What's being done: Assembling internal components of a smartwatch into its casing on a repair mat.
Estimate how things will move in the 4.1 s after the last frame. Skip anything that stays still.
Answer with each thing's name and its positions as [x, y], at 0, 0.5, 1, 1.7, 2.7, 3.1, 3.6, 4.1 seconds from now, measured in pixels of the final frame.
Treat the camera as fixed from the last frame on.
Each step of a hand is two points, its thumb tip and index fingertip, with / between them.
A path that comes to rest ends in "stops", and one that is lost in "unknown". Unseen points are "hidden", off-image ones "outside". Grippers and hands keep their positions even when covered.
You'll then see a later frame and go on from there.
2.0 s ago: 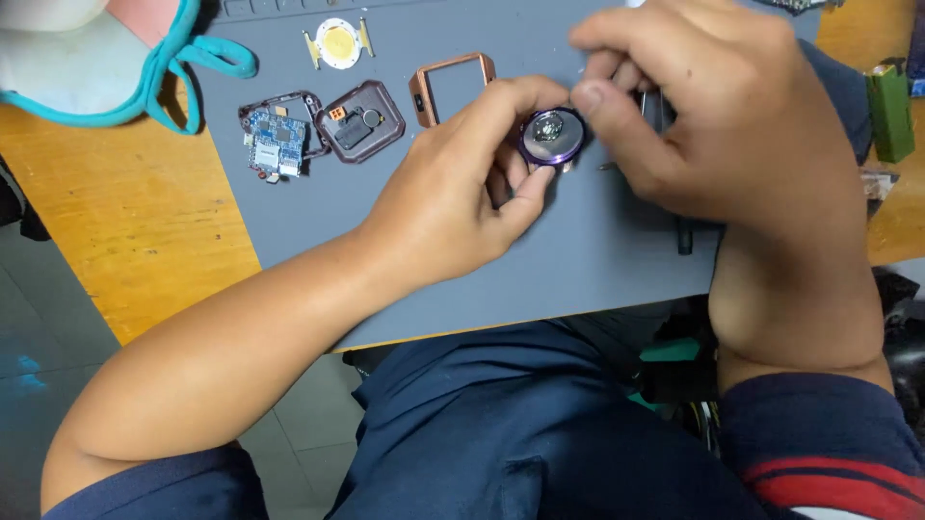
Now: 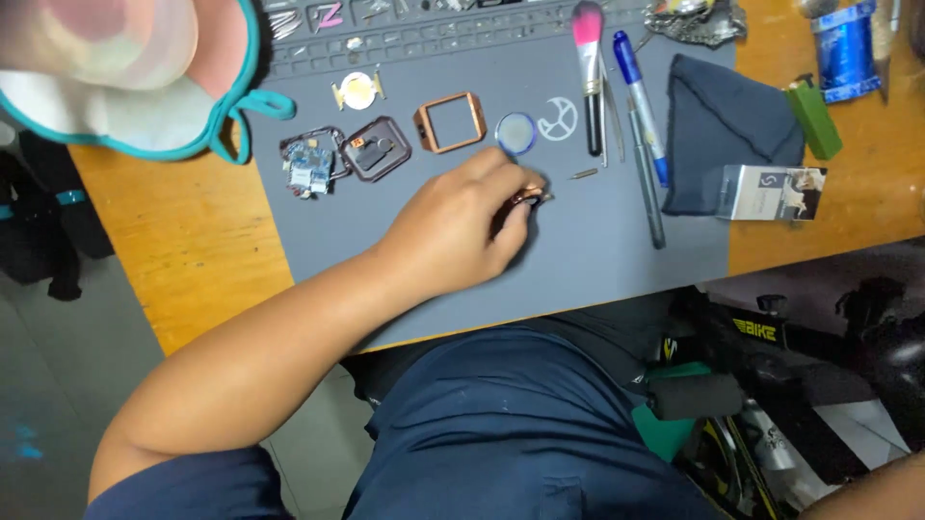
round purple and copper watch case: [529, 195] [528, 202] [511, 212] [511, 212] [513, 165] [500, 163] [501, 158] [513, 157]
small metal watch movement: hidden hidden [512, 205] [512, 205] [511, 174] hidden hidden hidden
brown leather wallet: hidden hidden [824, 382] [180, 302] [178, 266] stops
left hand: [520, 206]/[540, 185] [529, 216]/[529, 169] [589, 377]/[591, 226] [175, 314]/[114, 254] [514, 188]/[494, 162] [505, 180]/[503, 159] [516, 182]/[522, 154] [524, 193]/[534, 150]

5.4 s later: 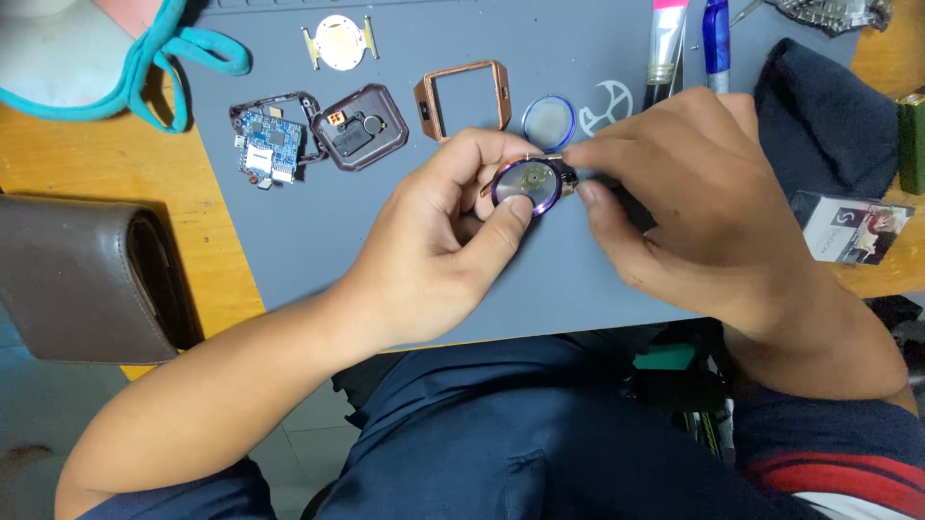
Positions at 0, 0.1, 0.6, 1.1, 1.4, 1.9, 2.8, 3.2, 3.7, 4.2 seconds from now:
round purple and copper watch case: [528, 186] [527, 186] [529, 198] [547, 197] [536, 190] [519, 179] [542, 191] [538, 192] [536, 191] [530, 194]
left hand: [527, 203]/[539, 173] [525, 203]/[537, 173] [533, 212]/[533, 190] [532, 222]/[541, 174] [523, 209]/[528, 169] [512, 191]/[512, 164] [537, 218]/[558, 165] [533, 212]/[558, 160] [530, 211]/[554, 156] [532, 217]/[549, 153]
right hand: [587, 180]/[572, 173] [590, 180]/[576, 162] [583, 232]/[512, 267] [582, 190]/[574, 152] [598, 175]/[594, 145] [560, 197]/[586, 192] [565, 202]/[582, 192] [562, 206]/[574, 176] [562, 206]/[566, 170] [559, 210]/[550, 170]

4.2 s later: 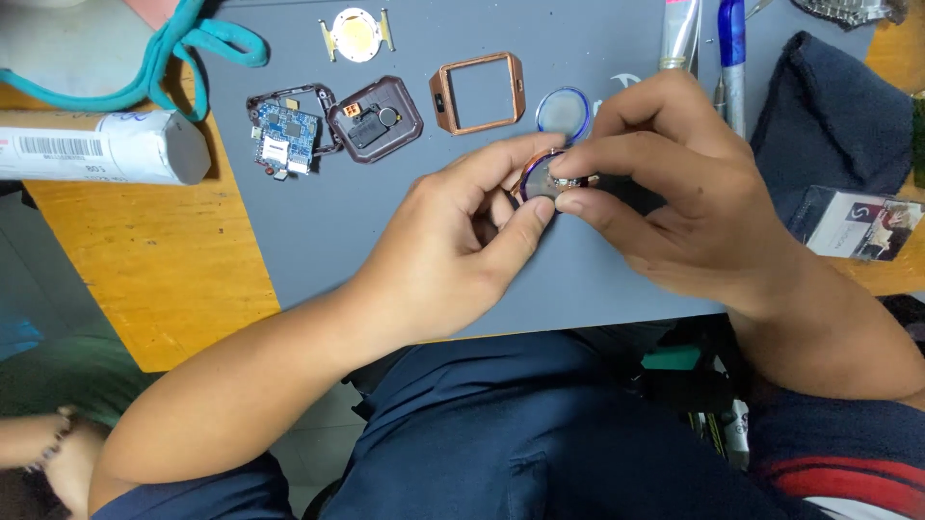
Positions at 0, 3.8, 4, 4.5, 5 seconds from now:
round purple and copper watch case: [546, 179] [531, 197] [531, 197] [529, 189] [530, 187]
small metal watch movement: [565, 182] [541, 193] stops
left hand: [546, 204]/[564, 139] [354, 23]/outside [501, 188]/[479, 174] [519, 238]/[471, 224] [533, 207]/[560, 154]
right hand: [574, 196]/[566, 156] [561, 217]/[562, 169] [537, 245]/[554, 168] [541, 222]/[543, 175] [532, 215]/[561, 178]

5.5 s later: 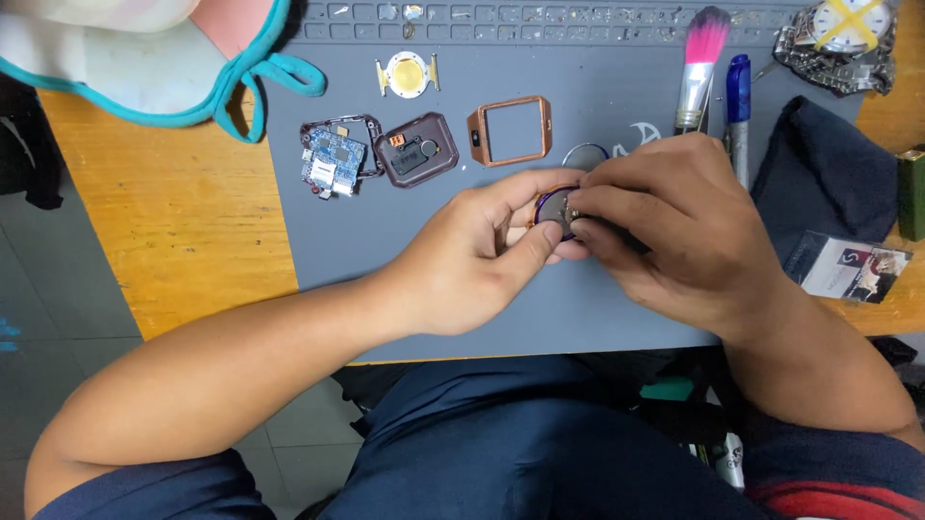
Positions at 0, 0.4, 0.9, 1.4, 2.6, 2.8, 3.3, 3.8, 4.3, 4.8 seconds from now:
right hand: [574, 233]/[580, 202] [580, 224]/[596, 209] [585, 217]/[602, 215] [587, 214]/[587, 198] [585, 207]/[596, 192] [584, 208]/[593, 193] [579, 224]/[587, 197] [573, 220]/[591, 194] [572, 226]/[601, 207] [582, 224]/[599, 203]

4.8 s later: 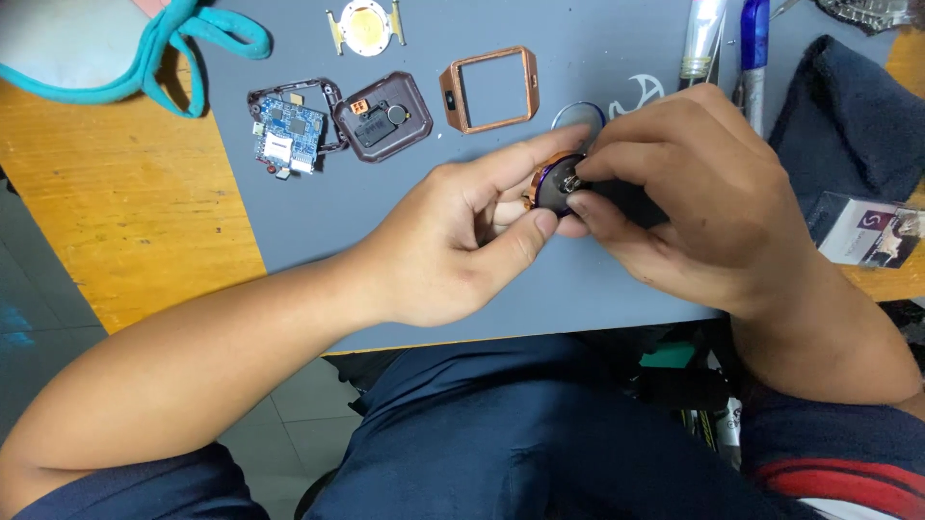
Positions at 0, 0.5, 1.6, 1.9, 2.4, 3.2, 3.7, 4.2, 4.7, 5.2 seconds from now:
round purple and copper watch case: [558, 183] [561, 184] [562, 186] [556, 183] [568, 183] [577, 189] [555, 174] [534, 180] [529, 177] [559, 169]
small metal watch movement: [572, 182] [576, 180] [572, 182] [567, 176] [576, 172] [584, 169] [609, 168] [580, 200] [583, 205] [591, 175]
left hand: [552, 223]/[582, 132] [549, 226]/[581, 125] [552, 211]/[582, 135] [555, 219]/[585, 141] [559, 229]/[581, 126] [563, 230]/[589, 134] [559, 210]/[577, 137] [571, 211]/[554, 151] [568, 215]/[560, 152] [550, 211]/[568, 104]
right hand: [570, 198]/[590, 173] [575, 199]/[593, 167] [587, 186]/[592, 178] [586, 194]/[581, 166] [594, 185]/[587, 157] [607, 178]/[598, 155] [626, 158]/[630, 168] [592, 194]/[604, 206] [586, 233]/[613, 184] [582, 187]/[606, 166]

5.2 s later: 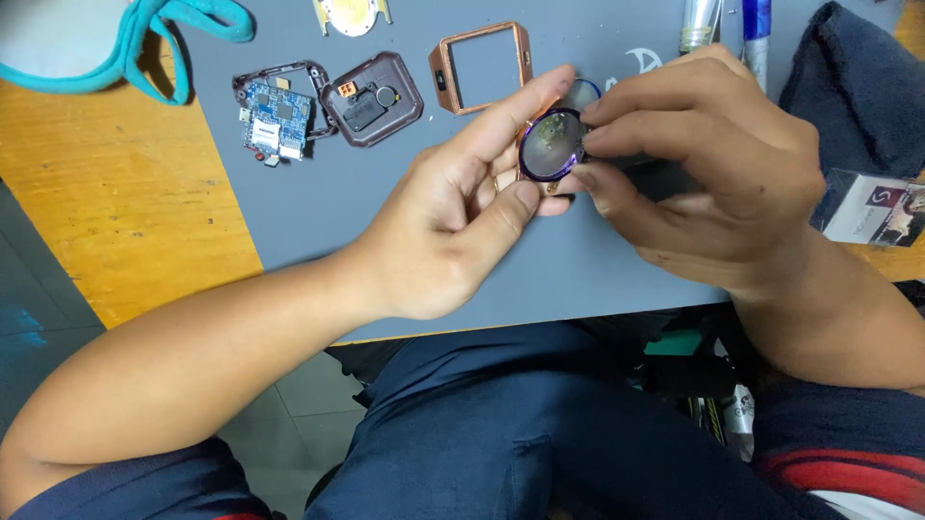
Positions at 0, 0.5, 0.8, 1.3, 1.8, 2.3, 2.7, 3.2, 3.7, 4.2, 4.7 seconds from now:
round purple and copper watch case: [551, 146] [557, 152] [555, 152] [560, 157] [560, 154] [561, 162] [561, 166] [565, 171] stops
left hand: [543, 189]/[560, 78] [556, 206]/[557, 73] [558, 208]/[561, 76] [561, 212]/[565, 79] [559, 210]/[561, 77] [560, 215]/[572, 89] [557, 207]/[577, 90] [557, 191]/[592, 94] [564, 198]/[592, 96] [564, 193]/[600, 95] [559, 185]/[599, 94]
right hand: [574, 163]/[599, 140] [573, 148]/[597, 135] [571, 152]/[585, 147] [578, 166]/[583, 160] [585, 172]/[581, 151] [591, 160]/[585, 157] [596, 170]/[592, 156] [601, 164]/[595, 157] [605, 160]/[599, 163] [598, 156]/[601, 158] [603, 159]/[592, 146]

